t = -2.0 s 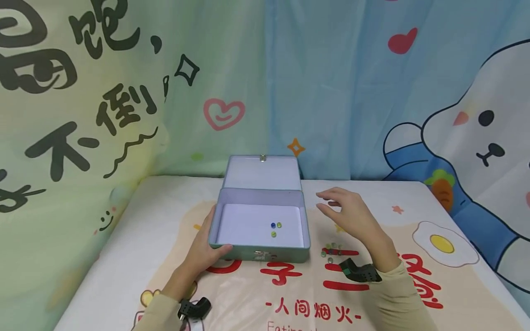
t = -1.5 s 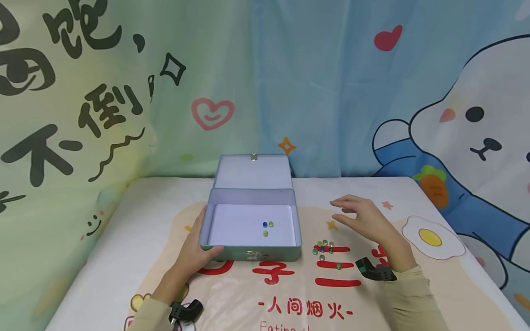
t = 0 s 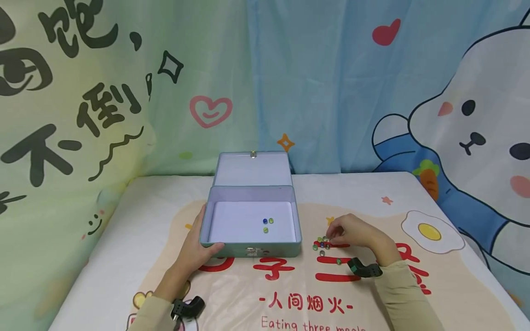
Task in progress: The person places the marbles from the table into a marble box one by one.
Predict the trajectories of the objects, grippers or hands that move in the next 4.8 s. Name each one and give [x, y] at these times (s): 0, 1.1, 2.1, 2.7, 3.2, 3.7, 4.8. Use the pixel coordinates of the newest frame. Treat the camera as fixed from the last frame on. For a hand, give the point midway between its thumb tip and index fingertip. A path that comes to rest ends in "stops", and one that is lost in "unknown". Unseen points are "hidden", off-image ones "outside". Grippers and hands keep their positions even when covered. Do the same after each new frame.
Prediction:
clear glass marble: [329, 240] [330, 238] [332, 235] [330, 226] [328, 222] [325, 219] [324, 213]
right hand: [333, 238] [335, 236] [336, 234] [335, 227] [334, 223] [331, 219] [330, 214]

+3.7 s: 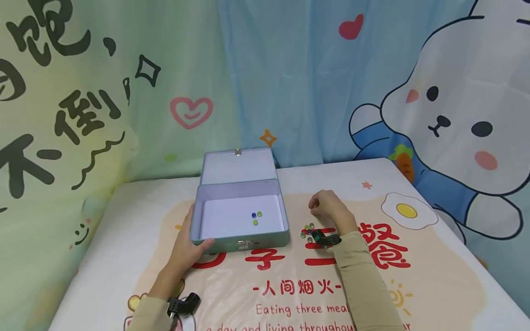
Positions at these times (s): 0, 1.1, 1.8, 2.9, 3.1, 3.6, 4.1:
clear glass marble: [311, 209] [309, 203] [302, 200] [294, 199] [294, 198] [288, 199] [278, 200]
right hand: [316, 209] [315, 203] [307, 200] [299, 198] [298, 198] [294, 199] [283, 201]

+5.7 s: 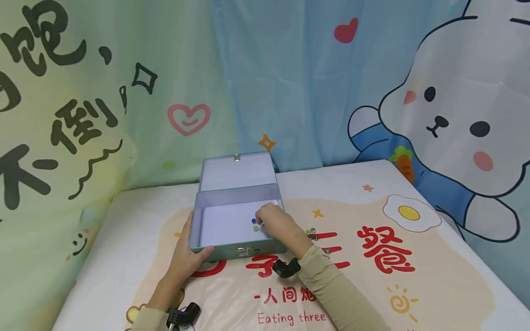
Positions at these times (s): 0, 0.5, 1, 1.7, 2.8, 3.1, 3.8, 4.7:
right hand: [268, 223] [269, 225] [270, 227] [270, 227] [270, 227] [270, 227] [263, 223] [276, 208]

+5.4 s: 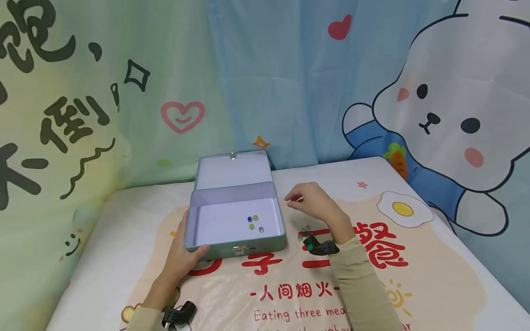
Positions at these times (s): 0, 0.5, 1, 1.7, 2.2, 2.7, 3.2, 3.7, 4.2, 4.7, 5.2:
green-tinted glass marble: [308, 227] [308, 227] [308, 227] [308, 228] [307, 227] [304, 224] [301, 223] [296, 220] [291, 217] [288, 211] [285, 203]
right hand: [293, 201] [310, 212] [315, 223] [314, 225] [314, 226] [310, 224] [309, 223] [304, 219] [298, 217] [295, 211] [291, 202]

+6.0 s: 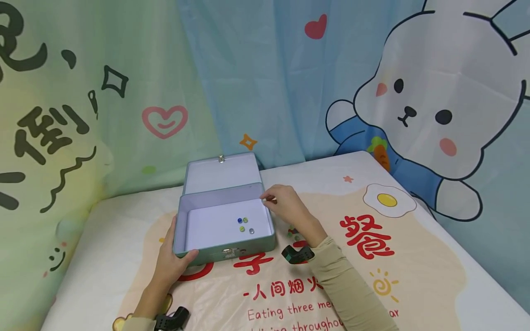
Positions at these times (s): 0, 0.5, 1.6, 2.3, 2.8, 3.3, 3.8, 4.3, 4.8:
green-tinted glass marble: [263, 200] [252, 209] [245, 223] [244, 227] hidden hidden hidden hidden [247, 229]
right hand: [269, 200] [258, 209] [253, 222] [256, 226] [257, 227] [256, 227] [254, 227] [248, 223] [252, 210]

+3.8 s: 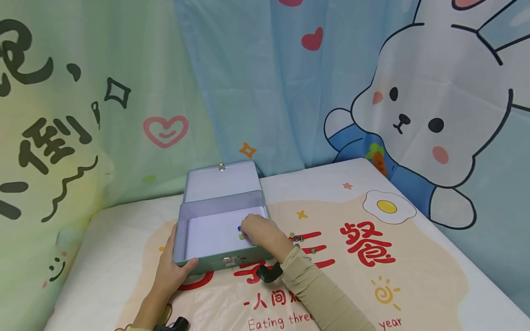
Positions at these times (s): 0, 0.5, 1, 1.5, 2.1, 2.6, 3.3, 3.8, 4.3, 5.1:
right hand: [254, 234] [248, 230] [252, 217] [272, 203] [294, 194] [303, 210] [314, 243] [314, 247] [315, 246] [313, 242]

